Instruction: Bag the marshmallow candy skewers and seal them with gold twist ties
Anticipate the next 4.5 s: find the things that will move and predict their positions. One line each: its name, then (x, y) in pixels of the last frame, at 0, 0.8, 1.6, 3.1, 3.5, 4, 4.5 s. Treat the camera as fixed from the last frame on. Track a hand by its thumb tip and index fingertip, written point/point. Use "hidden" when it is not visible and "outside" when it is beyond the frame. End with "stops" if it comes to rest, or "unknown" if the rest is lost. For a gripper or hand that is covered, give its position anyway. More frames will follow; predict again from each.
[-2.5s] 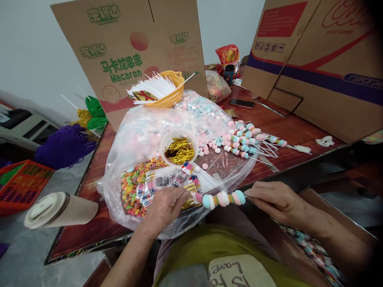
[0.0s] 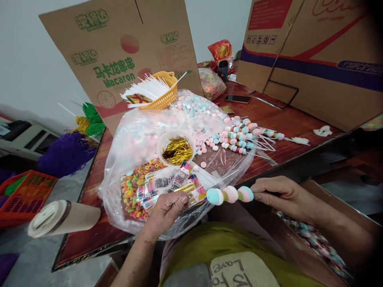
pastel marshmallow skewer: (230, 195) (222, 177) (219, 186) (210, 201) (211, 197) (208, 199) (203, 201)
clear printed candy bag: (190, 194) (190, 194) (185, 191) (198, 206) (201, 198) (201, 198) (197, 202)
left hand: (185, 199)/(186, 211) (200, 202)/(200, 206) (177, 197)/(181, 203) (209, 234)/(207, 215) (202, 201)/(197, 196) (214, 214)/(205, 203) (202, 226)/(205, 200)
right hand: (253, 196)/(249, 201) (206, 192)/(210, 199) (251, 191)/(239, 187) (237, 192)/(230, 197) (246, 195)/(240, 200) (239, 194)/(235, 201) (227, 195)/(221, 197)

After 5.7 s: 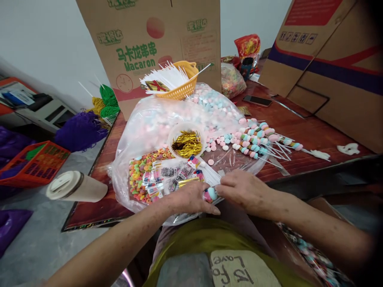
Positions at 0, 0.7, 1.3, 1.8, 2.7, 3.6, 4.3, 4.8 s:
pastel marshmallow skewer: (207, 195) (197, 191) (197, 192) (201, 197) (201, 202) (199, 197) (197, 198) (196, 199)
clear printed candy bag: (204, 195) (192, 191) (193, 193) (199, 197) (199, 203) (196, 198) stops
left hand: (218, 215)/(209, 202) (192, 203)/(189, 197) (197, 199)/(189, 192) (216, 212)/(207, 200) (202, 216)/(207, 209) (204, 214)/(201, 208) (219, 206)/(210, 210) (206, 190)/(206, 194)
right hand: (226, 192)/(226, 196) (233, 185)/(236, 192) (233, 189)/(239, 197) (221, 192)/(223, 197) (229, 183)/(234, 191) (231, 187)/(223, 194) (219, 192)/(221, 198) (216, 183)/(220, 189)

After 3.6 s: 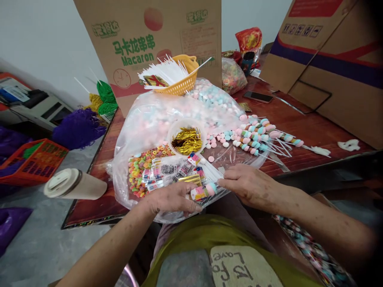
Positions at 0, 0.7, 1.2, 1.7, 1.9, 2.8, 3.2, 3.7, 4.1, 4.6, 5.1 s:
pastel marshmallow skewer: (199, 193) (197, 194) (196, 196) (199, 191) (195, 206) hidden hidden (169, 187) (179, 190) (179, 194) (179, 186)
clear printed candy bag: (197, 194) (197, 195) (197, 195) (201, 190) (196, 202) hidden hidden (169, 187) (179, 190) (179, 194) (179, 187)
gold twist tie: hidden hidden hidden hidden hidden hidden hidden (180, 155) (178, 178) (177, 181) hidden
left hand: (205, 210)/(201, 204) (220, 202)/(210, 205) (207, 186)/(206, 190) (204, 178)/(206, 178) (206, 185)/(211, 193) (200, 199)/(200, 204) (173, 175)/(175, 178) (170, 167)/(172, 171) (184, 178)/(187, 178) (179, 180)/(184, 182) (175, 177)/(172, 173)
right hand: (232, 183)/(224, 190) (219, 188)/(222, 194) (217, 179)/(220, 185) (205, 187)/(208, 187) (203, 184)/(206, 192) (207, 199)/(208, 205) (191, 147)/(191, 152) (183, 147)/(185, 153) (185, 180)/(179, 170) (185, 181)/(184, 177) (181, 174)/(186, 182)

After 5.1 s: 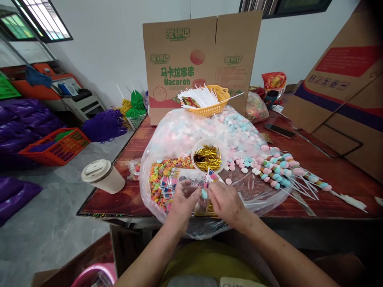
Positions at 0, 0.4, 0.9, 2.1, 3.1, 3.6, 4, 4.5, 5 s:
pastel marshmallow skewer: (203, 201) (204, 222) (192, 200) hidden hidden hidden hidden hidden hidden
clear printed candy bag: (203, 203) (204, 225) (192, 198) hidden hidden hidden hidden hidden hidden
clear printed candy bag: hidden hidden hidden (196, 182) (212, 184) (225, 190) (218, 188) (209, 183) (208, 182)
pastel marshmallow skewer: hidden hidden hidden hidden hidden hidden hidden (270, 173) (258, 171)
left hand: (201, 191)/(194, 186) (175, 184)/(202, 203) (167, 184)/(198, 206) (207, 177)/(205, 180) (216, 189)/(216, 186) (222, 194)/(215, 206) (222, 192)/(217, 200) (210, 183)/(211, 190) (205, 182)/(209, 183)
right hand: (207, 190)/(210, 199) (205, 208)/(202, 213) (201, 217)/(200, 225) (336, 251)/(335, 245) (224, 184)/(222, 189) (236, 187)/(240, 199) (236, 181)/(242, 198) (275, 168)/(273, 175) (281, 180)/(273, 176)

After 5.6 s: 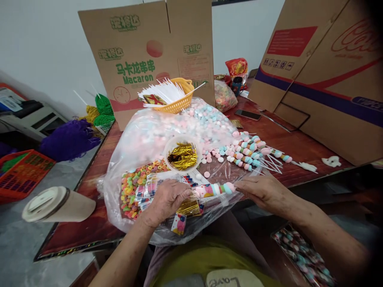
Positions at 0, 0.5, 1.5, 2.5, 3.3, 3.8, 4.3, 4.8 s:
clear printed candy bag: (193, 193) (201, 201) (184, 205) (189, 208) (183, 209) (188, 209) (195, 205) (187, 198)
pastel marshmallow skewer: (214, 190) (208, 199) (195, 201) (198, 207) (197, 207) (196, 210) (200, 204) (199, 201)
left hand: (189, 192)/(191, 193) (211, 219)/(201, 210) (179, 225)/(185, 204) (196, 240)/(186, 225) (185, 232)/(183, 221) (192, 223)/(191, 211) (199, 219)/(197, 202) (187, 209)/(183, 203)
right hand: (243, 190)/(233, 191) (229, 195)/(226, 200) (219, 200)/(213, 200) (221, 206)/(217, 204) (221, 206)/(215, 205) (215, 209)/(213, 210) (216, 204)/(214, 209) (221, 205)/(219, 209)

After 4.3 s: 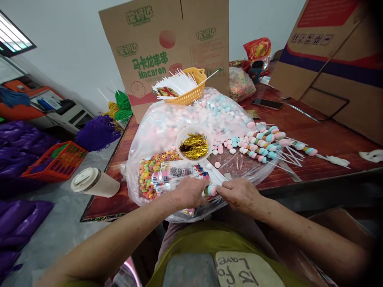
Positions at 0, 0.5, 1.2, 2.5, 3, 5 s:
clear printed candy bag: (204, 191) (197, 183) (199, 189) (199, 184) (193, 185) (190, 187)
pastel marshmallow skewer: (209, 190) (208, 186) (207, 188) (198, 185) (192, 186) (189, 187)
left hand: (208, 203)/(206, 188) (197, 193)/(193, 188) (202, 213)/(199, 202) (196, 199)/(201, 190) (199, 178)/(199, 193) (195, 196)/(193, 200)
right hand: (225, 190)/(222, 195) (229, 191)/(228, 195) (233, 186)/(227, 185) (221, 179)/(222, 184) (215, 169)/(213, 156) (197, 192)/(196, 194)

